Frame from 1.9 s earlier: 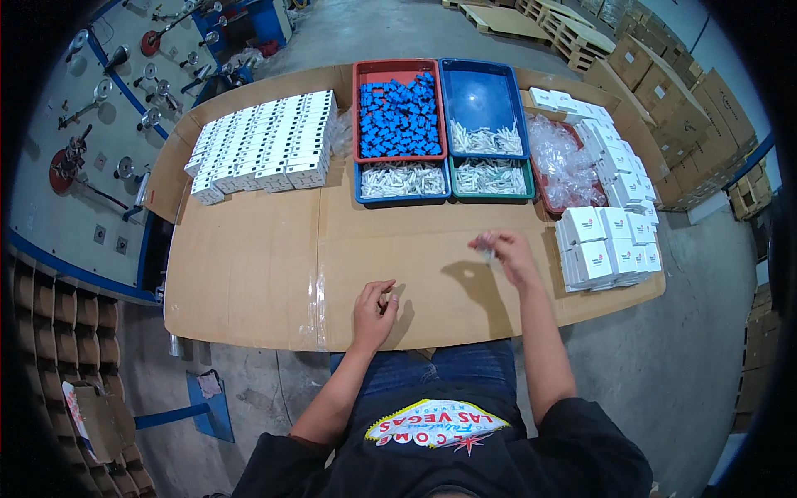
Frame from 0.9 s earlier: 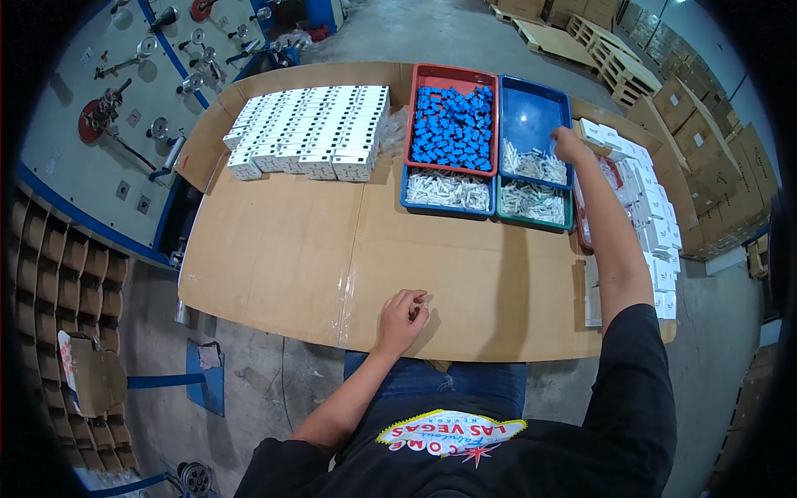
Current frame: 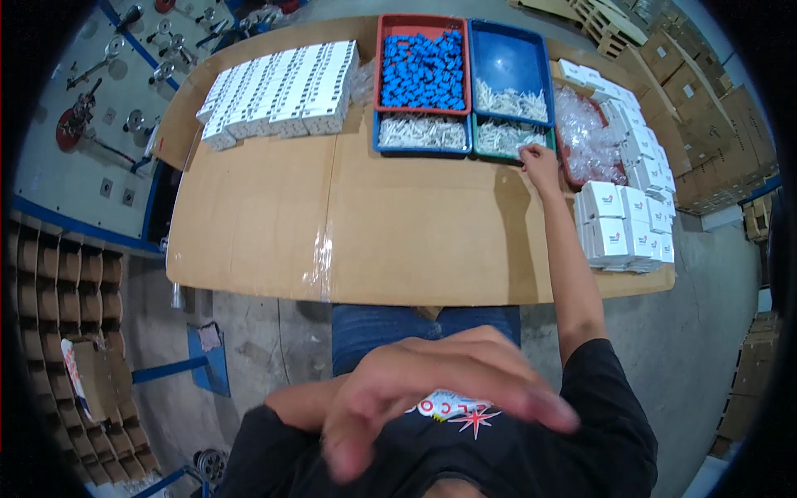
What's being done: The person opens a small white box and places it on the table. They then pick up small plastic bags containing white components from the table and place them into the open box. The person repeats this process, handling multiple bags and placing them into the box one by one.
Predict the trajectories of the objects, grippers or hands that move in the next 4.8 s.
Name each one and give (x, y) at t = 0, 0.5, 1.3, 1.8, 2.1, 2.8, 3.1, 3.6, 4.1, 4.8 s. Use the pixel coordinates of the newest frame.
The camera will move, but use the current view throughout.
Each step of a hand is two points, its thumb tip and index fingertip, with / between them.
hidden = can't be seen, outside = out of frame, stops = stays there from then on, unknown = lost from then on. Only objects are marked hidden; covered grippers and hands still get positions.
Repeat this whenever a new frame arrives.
small clear plastic bag: (523, 153) (514, 157) (558, 136) hidden hidden hidden hidden hidden hidden hidden
left hand: (347, 450)/(528, 422) outside (417, 321)/(417, 301) (415, 276)/(415, 258) (426, 269)/(419, 244) (426, 288)/(413, 262) (426, 293)/(413, 266) (425, 278)/(415, 252) (413, 269)/(408, 247) (311, 321)/(307, 309)
right hand: (520, 148)/(518, 150) (520, 153)/(517, 155) (560, 137)/(561, 129) (526, 275)/(529, 268) (525, 275)/(529, 270) (524, 292)/(532, 271) (523, 294)/(532, 273) (520, 284)/(530, 262) (522, 274)/(531, 255) (566, 316)/(562, 311)

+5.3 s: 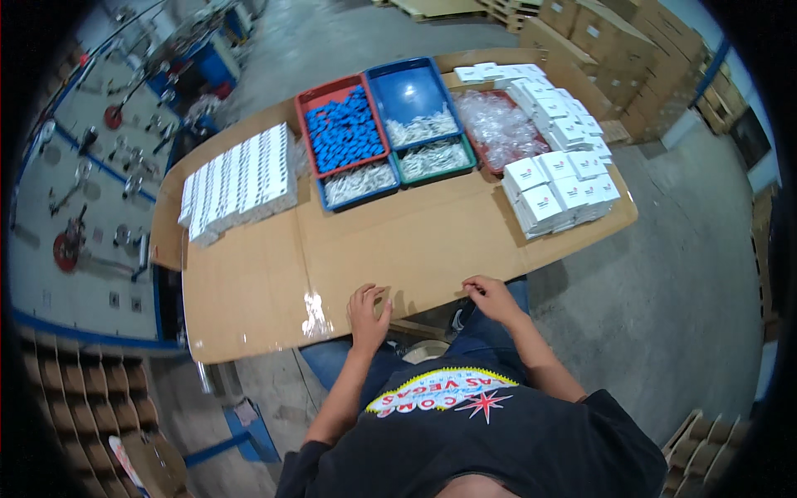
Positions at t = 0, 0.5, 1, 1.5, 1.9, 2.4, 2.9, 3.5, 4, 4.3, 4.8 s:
white square socket box base: hidden hidden (535, 93) (532, 83) (460, 186) (406, 272) (392, 264) (398, 255) (402, 259) (399, 267) (386, 288)
white square cover plate: hidden hidden hidden (534, 84) (467, 187) (413, 269) (401, 266) (410, 257) (411, 260) (409, 269) (393, 290)
left hand: (388, 302)/(382, 290) (391, 302)/(378, 289) (392, 307)/(376, 294) (392, 308)/(377, 293) (391, 286)/(382, 276) (403, 263)/(406, 249) (385, 257)/(409, 255) (375, 276)/(378, 261) (327, 385)/(349, 380) (332, 382)/(347, 383) (366, 277)/(396, 272)
right hand: (470, 288)/(467, 284) (522, 145)/(522, 140) (529, 100)/(542, 90) (525, 92)/(543, 72) (460, 210)/(466, 158) (415, 296)/(405, 244) (395, 290)/(392, 243) (408, 271)/(403, 238) (409, 275)/(404, 243) (401, 287)/(400, 249) (388, 311)/(382, 265)

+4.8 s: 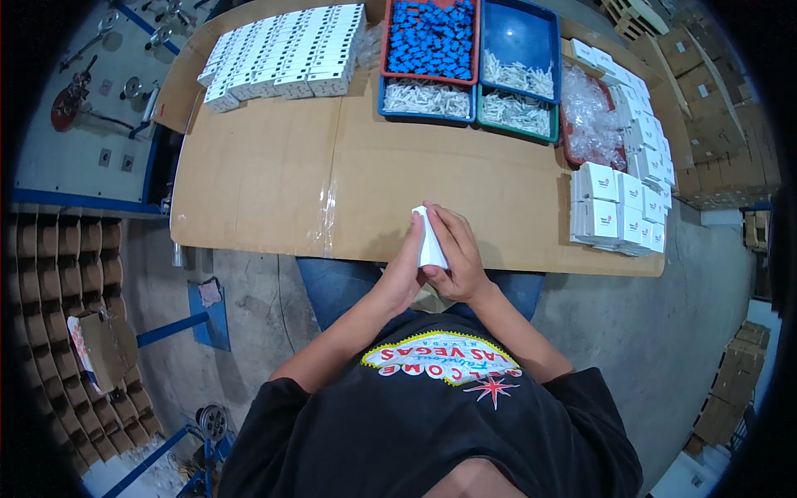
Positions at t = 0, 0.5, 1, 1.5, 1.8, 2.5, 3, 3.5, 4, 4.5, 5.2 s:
white square socket box base: (427, 237) (445, 232) (441, 231) (437, 224) (441, 230) (434, 227) (430, 233) (433, 234) (441, 228) (423, 227) (411, 220)
white square cover plate: (435, 243) (453, 238) (450, 237) (450, 230) (448, 231) (440, 232) (438, 233) (441, 232) (448, 227) (433, 234) (420, 229)
left hand: (409, 216)/(439, 219) (435, 217)/(458, 217) (432, 216)/(453, 220) (431, 207)/(445, 201) (425, 210)/(438, 198) (418, 210)/(448, 212) (419, 217)/(443, 218) (425, 216)/(447, 218) (445, 259)/(426, 196) (418, 213)/(438, 219) (409, 211)/(420, 209)
right hand: (425, 268)/(434, 211) (450, 260)/(454, 209) (452, 257)/(450, 210) (474, 220)/(456, 192) (439, 235)/(441, 198) (428, 249)/(440, 206) (430, 247)/(438, 212) (441, 241)/(438, 210) (454, 222)/(442, 211) (434, 254)/(433, 212) (425, 246)/(425, 214)

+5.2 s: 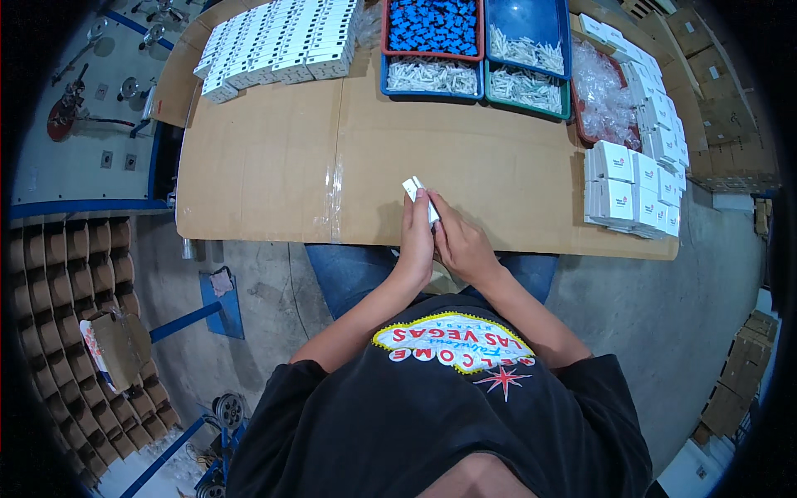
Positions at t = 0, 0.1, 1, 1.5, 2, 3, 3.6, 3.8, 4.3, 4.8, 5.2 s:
white square socket box base: (420, 202) (419, 204) (441, 211) (445, 208) (462, 206) (431, 207) (424, 195) (422, 189) (423, 186) (420, 190) (417, 193)
white square cover plate: (430, 210) (429, 212) (448, 208) (459, 203) (472, 207) (488, 191) (483, 197) (490, 192) stops
left hand: (417, 192)/(429, 190) (416, 195)/(429, 193) (452, 222)/(428, 182) (461, 237)/(431, 179) (428, 205)/(441, 190) (413, 190)/(435, 183) (443, 216)/(395, 177) (441, 213)/(398, 173) (439, 214)/(398, 173) (436, 220)/(398, 179) (433, 225)/(397, 184)
right hand: (435, 229)/(434, 195) (435, 230)/(433, 196) (450, 206)/(447, 178) (466, 213)/(454, 180) (459, 222)/(456, 183) (495, 189)/(497, 170) (479, 216)/(493, 199) (484, 215)/(496, 198) (531, 174)/(536, 161) (621, 73)/(621, 70) (611, 72)/(608, 69)

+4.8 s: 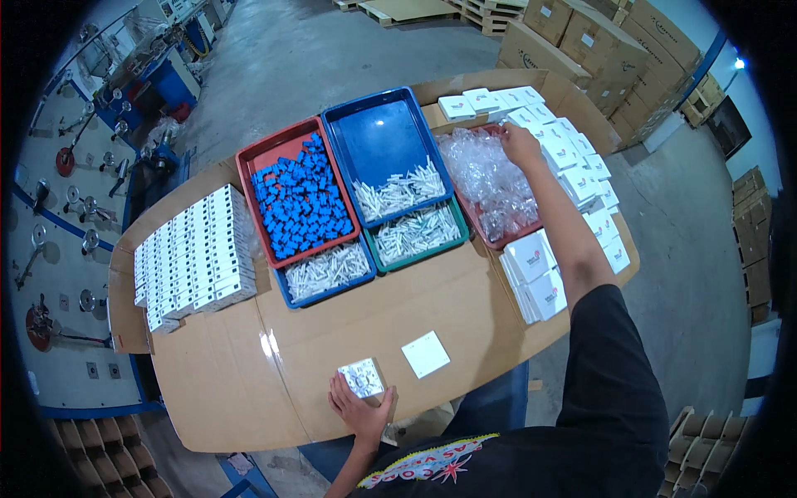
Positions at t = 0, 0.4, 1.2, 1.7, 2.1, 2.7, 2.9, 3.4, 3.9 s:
small clear plastic bag: (496, 132) (486, 133) (414, 345) (383, 390) (376, 387) (376, 389) (377, 388) (383, 394) (376, 398)
left hand: (390, 391)/(340, 375) (390, 395)/(341, 379) (388, 365)/(393, 359) (359, 384)/(367, 386) (354, 386)/(361, 386) (358, 391)/(362, 388) (356, 394)/(360, 390) (380, 407)/(359, 389) (384, 400)/(386, 386)
right hand: (504, 137)/(504, 132) (496, 137)/(492, 134) (435, 336)/(429, 329) (397, 392)/(395, 386) (391, 389)/(384, 385) (389, 389)/(387, 385) (389, 387)/(386, 384) (395, 392)/(390, 386) (398, 402)/(387, 396)

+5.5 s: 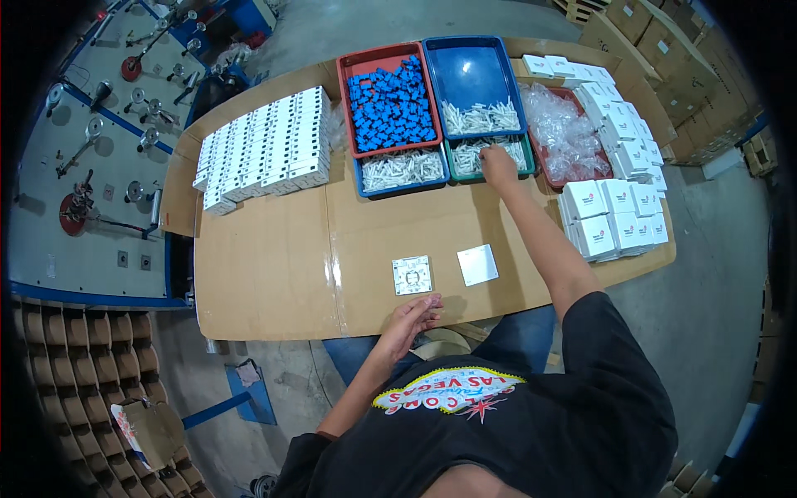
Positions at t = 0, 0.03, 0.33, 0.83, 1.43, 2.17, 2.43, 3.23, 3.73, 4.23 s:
small clear plastic bag: (427, 310) (426, 309) (421, 303) (418, 293) (437, 290) (450, 313) (445, 316) (425, 284) (432, 294) (429, 292)
small white wall plug: hidden hidden (493, 148) (498, 143) (442, 274) hidden hidden hidden hidden hidden
small white wall plug: hidden hidden hidden hidden hidden hidden (411, 167) (439, 241) (429, 280) hidden
left hand: (426, 299)/(437, 298) (425, 299)/(437, 297) (415, 290)/(433, 290) (405, 280)/(430, 274) (423, 279)/(444, 276) (451, 314)/(462, 305) (444, 317)/(455, 307) (407, 270)/(438, 267) (418, 281)/(443, 276) (415, 280)/(438, 274)
right hand: (485, 160)/(483, 157) (485, 159)/(483, 157) (494, 148)/(493, 146) (496, 144)/(495, 143) (444, 276)/(443, 270) (417, 184)/(417, 180) (412, 174)/(412, 170) (445, 241)/(443, 234) (438, 279)/(436, 274) (432, 276)/(429, 275)

